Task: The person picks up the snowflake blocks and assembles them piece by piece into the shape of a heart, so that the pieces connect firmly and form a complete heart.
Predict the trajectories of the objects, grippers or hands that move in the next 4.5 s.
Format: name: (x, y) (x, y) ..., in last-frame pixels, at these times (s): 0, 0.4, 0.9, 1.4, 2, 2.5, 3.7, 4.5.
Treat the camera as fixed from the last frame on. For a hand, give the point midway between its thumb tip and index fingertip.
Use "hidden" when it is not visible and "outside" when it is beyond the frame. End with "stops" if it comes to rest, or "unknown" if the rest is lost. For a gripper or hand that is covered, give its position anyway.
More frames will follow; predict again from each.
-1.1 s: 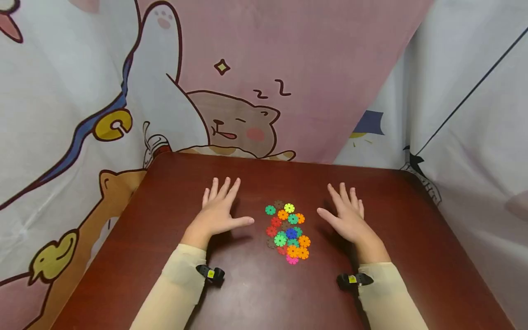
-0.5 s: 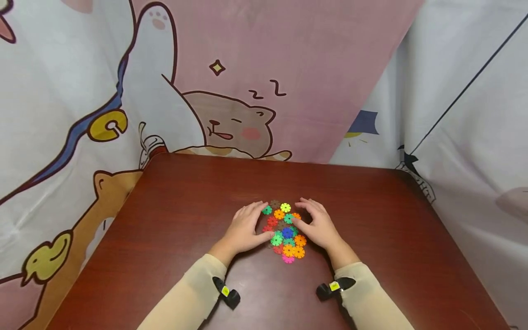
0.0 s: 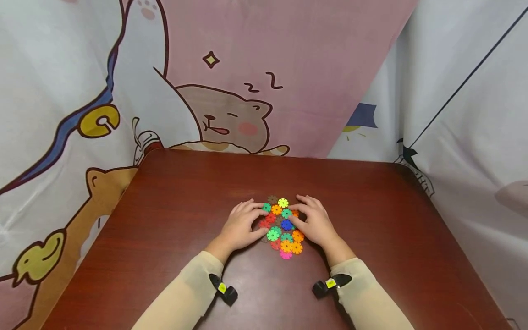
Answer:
red snowflake block: (264, 225) (261, 223) (258, 220) (258, 218) (260, 217) (258, 218) (263, 213) (264, 219)
teal snowflake block: (286, 214) (286, 214) (286, 214) (286, 214) (287, 213) (288, 212) (277, 216) (276, 221)
left hand: (274, 222) (270, 221) (268, 221) (269, 219) (264, 217) (263, 221) (271, 218) (272, 222)
right hand: (295, 214) (296, 215) (292, 214) (295, 217) (296, 217) (296, 215) (285, 219) (283, 222)

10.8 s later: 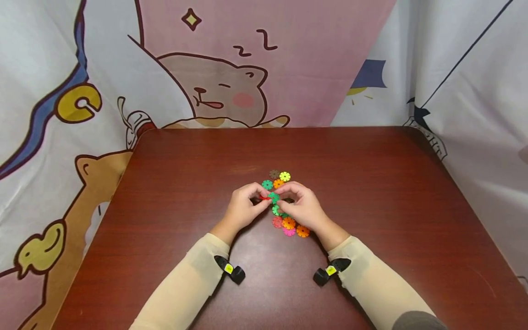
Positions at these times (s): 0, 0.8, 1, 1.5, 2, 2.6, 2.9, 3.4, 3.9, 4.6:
red snowflake block: (265, 198) (254, 192) (257, 193) (258, 193) (257, 194) (259, 196) stops
teal snowflake block: (274, 198) (265, 192) (268, 192) (268, 194) (266, 194) (269, 196) stops
light green snowflake block: (277, 210) (279, 205) (280, 204) (283, 204) (281, 202) (281, 198) stops

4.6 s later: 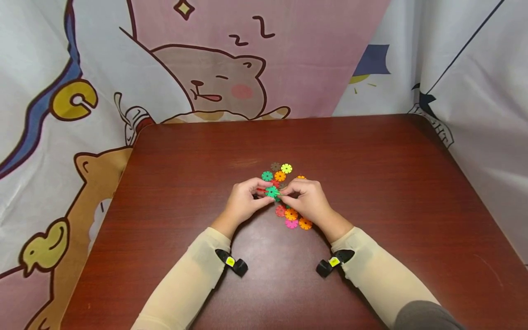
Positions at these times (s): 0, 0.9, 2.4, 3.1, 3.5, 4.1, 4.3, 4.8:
red snowflake block: (262, 191) (262, 185) (261, 171) (265, 172) (265, 172) (269, 176) stops
teal snowflake block: (272, 192) (271, 188) (263, 180) (266, 181) (267, 181) stops
light green snowflake block: (279, 192) (278, 189) (267, 188) (269, 189) (269, 189) (272, 193) stops
left hand: (279, 193) (278, 188) (267, 178) (268, 180) (269, 180) (272, 186) (274, 190) (275, 192)
right hand: (286, 197) (285, 186) (288, 191) (285, 192) (285, 191) (283, 196) stops

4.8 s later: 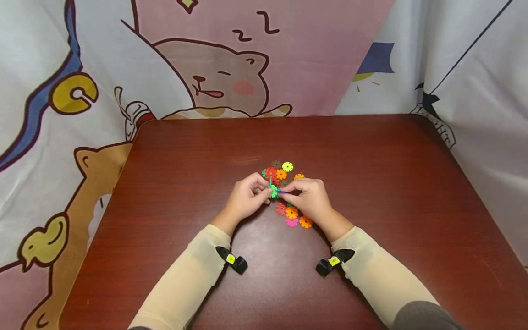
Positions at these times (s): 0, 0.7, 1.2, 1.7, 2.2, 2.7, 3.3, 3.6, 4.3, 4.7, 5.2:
red snowflake block: (271, 173) (274, 177) (273, 175) (272, 174) (271, 173) (272, 175) (273, 179) (274, 179) (263, 168) stops
teal snowflake block: (271, 182) (274, 185) (273, 183) (272, 182) (272, 182) (273, 183) (273, 187) (274, 187) (265, 177) stops
blue snowflake block: (281, 192) (282, 195) (281, 191) (283, 190) (282, 189) (283, 193) (280, 197) (280, 198) (276, 182) stops
left hand: (277, 190) (279, 193) (279, 192) (279, 190) (277, 187) (279, 191) (279, 196) (279, 195) (271, 181) stops
right hand: (285, 194) (285, 197) (286, 195) (285, 192) (286, 190) (289, 196) (289, 200) (288, 200) (295, 190) (301, 191) (296, 190)

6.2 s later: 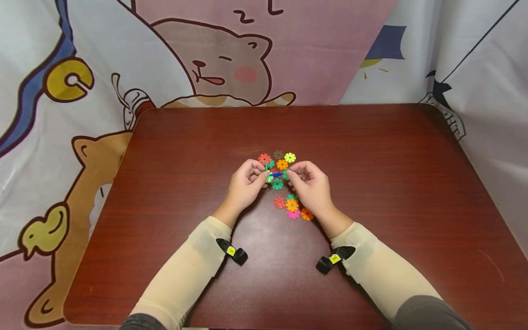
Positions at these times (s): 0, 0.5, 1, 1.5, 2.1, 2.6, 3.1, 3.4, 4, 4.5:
light green snowflake block: (269, 177) (269, 176) (267, 174) (267, 176) (268, 178) (268, 179) (269, 182) (276, 195) (275, 193) (270, 191)
teal snowflake block: (286, 174) (285, 173) (283, 172) (283, 175) (282, 180) (283, 181) (285, 175) (280, 177) (274, 179) (270, 176)
right hand: (294, 171) (292, 172) (290, 171) (288, 176) (287, 182) (287, 183) (290, 174) (289, 174) (303, 168) (305, 171)

